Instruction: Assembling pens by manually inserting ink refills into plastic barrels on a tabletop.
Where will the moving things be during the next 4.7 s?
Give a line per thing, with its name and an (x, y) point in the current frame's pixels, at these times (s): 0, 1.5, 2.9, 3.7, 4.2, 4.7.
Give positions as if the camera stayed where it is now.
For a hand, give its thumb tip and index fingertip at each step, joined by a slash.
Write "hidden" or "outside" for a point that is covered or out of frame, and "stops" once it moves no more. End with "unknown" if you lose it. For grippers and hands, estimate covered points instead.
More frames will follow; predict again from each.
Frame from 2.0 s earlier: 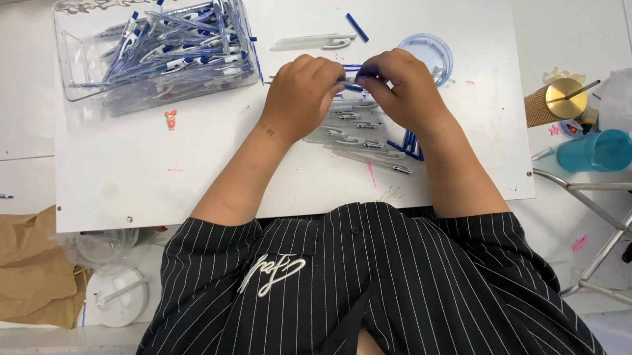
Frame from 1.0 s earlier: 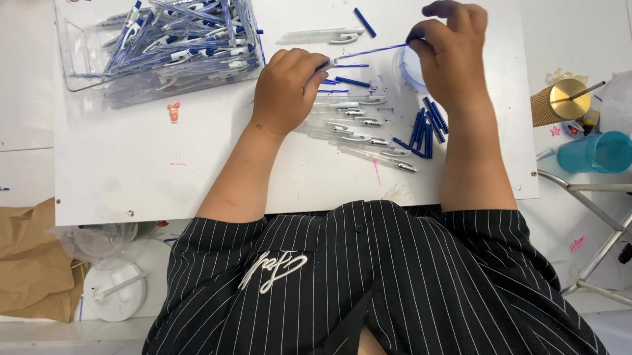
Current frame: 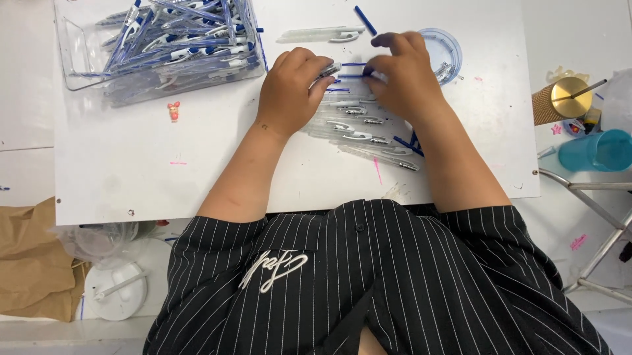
clear pen barrel with white clip: (327, 72) (336, 80) (213, 30) hidden hidden hidden
clear pen barrel with white clip: (318, 39) (318, 39) (318, 39) (318, 39) (352, 55) (349, 55)
left hand: (329, 77)/(329, 62) (341, 85)/(341, 73) (197, 46)/(222, 20) (322, 49)/(336, 21) (301, 58)/(322, 57) (315, 59)/(317, 66)
right hand: (367, 77)/(367, 69) (365, 74)/(363, 72) (382, 58)/(374, 50) (432, 30)/(432, 22) (418, 52)/(419, 46) (409, 63)/(409, 53)

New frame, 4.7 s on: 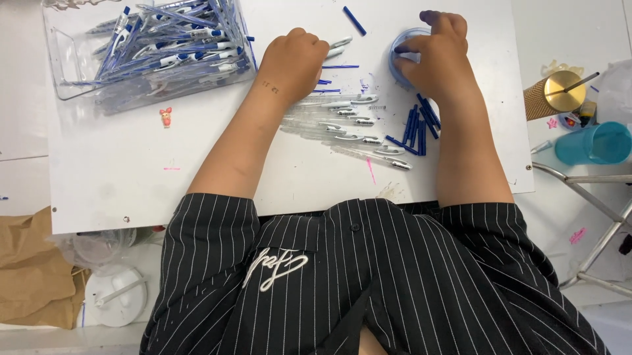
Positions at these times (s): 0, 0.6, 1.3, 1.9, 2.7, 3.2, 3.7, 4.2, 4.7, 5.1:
clear pen barrel with white clip: (330, 54) (332, 55) (307, 78) (266, 59) (259, 65) (295, 64) (321, 75) (316, 65) (294, 67) (276, 72)
thin blue ink refill: (335, 67) (335, 67) (335, 67) (335, 67) (372, 40) (374, 48) (359, 65) (347, 64) (350, 58) (357, 66)
dark blue pen plunger tube: hidden hidden hidden hidden (430, 112) (430, 112) (430, 110) (430, 108) (407, 83) (382, 62)
left hand: (306, 60)/(308, 67) (317, 56)/(317, 58) (335, 87)/(344, 79) (315, 72)/(322, 60) (305, 69)/(315, 61) (309, 74)/(316, 64) (320, 82)/(326, 76) (318, 79)/(323, 68) (320, 80)/(326, 67) (325, 81)/(332, 69)
right hand: (399, 61)/(399, 51) (401, 66)/(397, 62) (386, 49)/(390, 44) (364, 64)/(359, 51) (418, 34)/(409, 30) (415, 34)/(406, 33) (375, 59)/(368, 40) (425, 98)/(434, 100) (410, 66)/(407, 64) (390, 65)/(379, 59)

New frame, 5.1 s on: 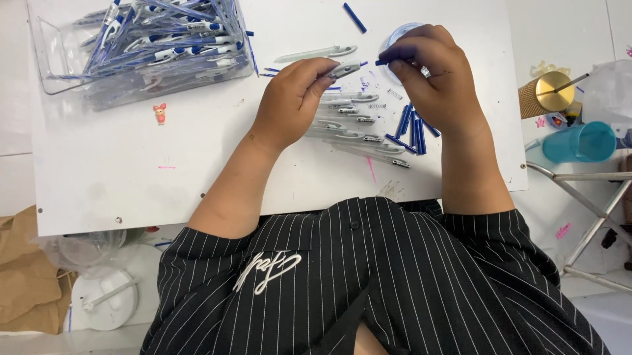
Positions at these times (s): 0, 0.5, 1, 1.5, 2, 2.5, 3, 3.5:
clear pen barrel with white clip: (336, 73) (339, 77) (342, 87) (335, 75) (338, 84) stops
dark blue pen plunger tube: (387, 61) (375, 69) (369, 82) (377, 62) (375, 73) (373, 68) (373, 68) (364, 78)
left hand: (327, 79)/(335, 67) (331, 84)/(339, 71) (337, 93)/(344, 81) (328, 82)/(335, 71) (332, 89)/(337, 81) (332, 88)/(336, 80) (330, 88)/(337, 75) (329, 95)/(342, 77)
right hand: (394, 64)/(384, 57) (371, 73)/(371, 64) (371, 81)/(369, 77) (396, 60)/(392, 62) (393, 71)/(385, 79) (388, 61)/(386, 72) (386, 62)/(386, 74) (371, 73)/(365, 89)

